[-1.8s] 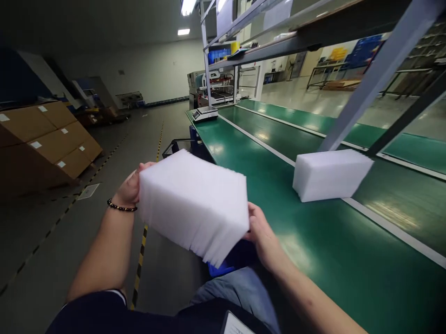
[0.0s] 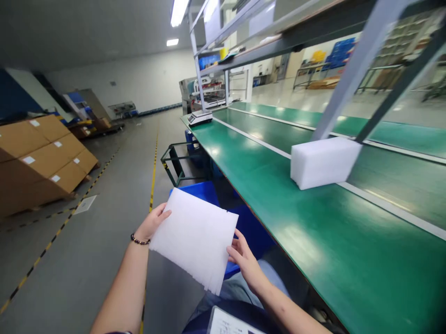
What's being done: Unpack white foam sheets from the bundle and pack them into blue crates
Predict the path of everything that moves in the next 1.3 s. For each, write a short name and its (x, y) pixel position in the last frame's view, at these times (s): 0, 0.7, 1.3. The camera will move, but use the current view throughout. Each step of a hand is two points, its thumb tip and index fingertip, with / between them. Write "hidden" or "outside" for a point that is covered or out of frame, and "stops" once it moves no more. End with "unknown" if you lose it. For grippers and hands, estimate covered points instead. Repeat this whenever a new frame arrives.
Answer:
stack of white foam sheets: (194, 238) (209, 231) (213, 222)
left hand: (171, 210)/(174, 205) (175, 202)/(182, 192) (199, 201)/(201, 202)
right hand: (229, 245)/(232, 229) (260, 242)/(260, 216) (227, 227)/(236, 226)

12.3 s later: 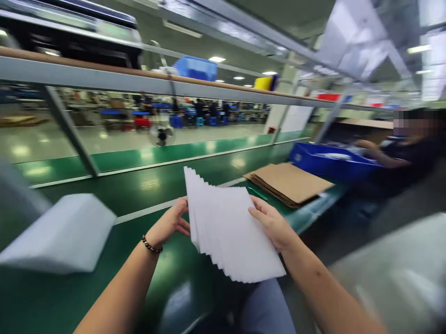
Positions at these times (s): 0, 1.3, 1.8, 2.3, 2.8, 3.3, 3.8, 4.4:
stack of white foam sheets: (63, 237) (96, 225) (172, 228) (178, 214) (189, 239) (182, 240) (183, 242) (179, 245)
small bunch of white foam sheets: (230, 229) (142, 221) hidden hidden hidden hidden hidden hidden
left hand: (185, 199)/(197, 202) (69, 207)/(85, 213) (106, 229)/(117, 240) (97, 232)/(115, 236) (138, 259)/(130, 251) (136, 273)/(120, 253) (142, 277)/(123, 257) (141, 279)/(124, 259)

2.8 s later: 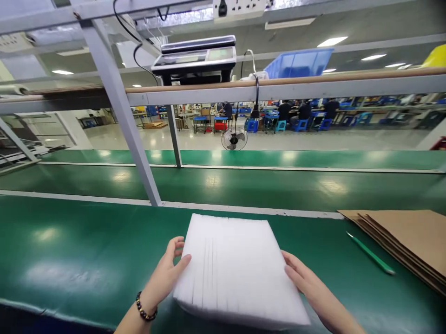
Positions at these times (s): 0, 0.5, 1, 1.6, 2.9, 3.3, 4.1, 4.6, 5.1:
stack of white foam sheets: (237, 269) (229, 264) (229, 267) (225, 266) (222, 264) stops
left hand: (189, 252)/(185, 241) (184, 264)/(179, 238) (188, 272)/(180, 243) (186, 272)/(180, 244) (186, 272)/(180, 244) (187, 273)/(180, 243) (187, 274)/(181, 242) (188, 277)/(182, 243) (188, 278)/(182, 241)
right hand: (284, 263)/(274, 250) (280, 263)/(271, 244) (273, 271)/(265, 262) (269, 281)/(268, 277) (263, 290)/(258, 272) (249, 295)/(252, 283) (246, 293)/(247, 283) (230, 293)/(237, 284) (232, 293)/(226, 274)

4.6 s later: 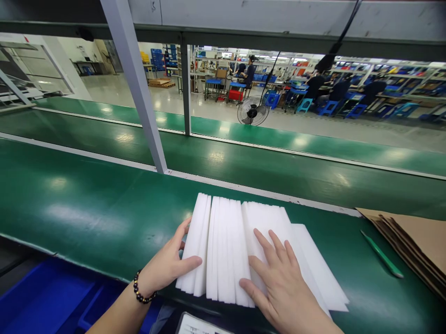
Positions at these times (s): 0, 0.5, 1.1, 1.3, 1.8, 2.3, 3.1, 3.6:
stack of white foam sheets: (240, 252) (246, 253) (250, 253) (251, 252) (253, 250) (251, 247) (249, 245) (261, 245)
left hand: (199, 256)/(192, 218) (199, 258)/(193, 217) (200, 258)/(193, 217) (201, 259)/(194, 216) (201, 259)/(195, 217) (203, 260)/(195, 216) (201, 257)/(195, 216) (188, 233)/(194, 213)
right hand: (245, 281)/(250, 269) (246, 281)/(239, 258) (244, 275)/(237, 252) (228, 276)/(234, 261) (236, 272)/(231, 252) (225, 271)/(228, 253) (214, 268)/(222, 259) (222, 263)/(202, 243)

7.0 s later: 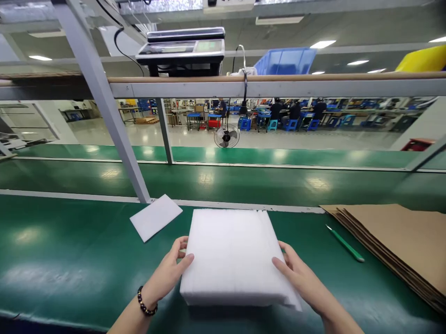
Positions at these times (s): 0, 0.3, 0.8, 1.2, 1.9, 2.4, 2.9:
stack of white foam sheets: (235, 258) (238, 267) (234, 261) stops
left hand: (191, 253)/(191, 241) (191, 264)/(183, 238) (241, 319)/(256, 262) (240, 321)/(256, 268) (240, 318)/(256, 268) (240, 324)/(255, 270) (239, 323)/(253, 269)
right hand: (273, 255)/(269, 244) (268, 243)/(264, 234) (256, 237)/(254, 237) (264, 235)/(262, 227) (250, 242)/(257, 250) (240, 239)/(257, 252) (245, 240)/(253, 228)

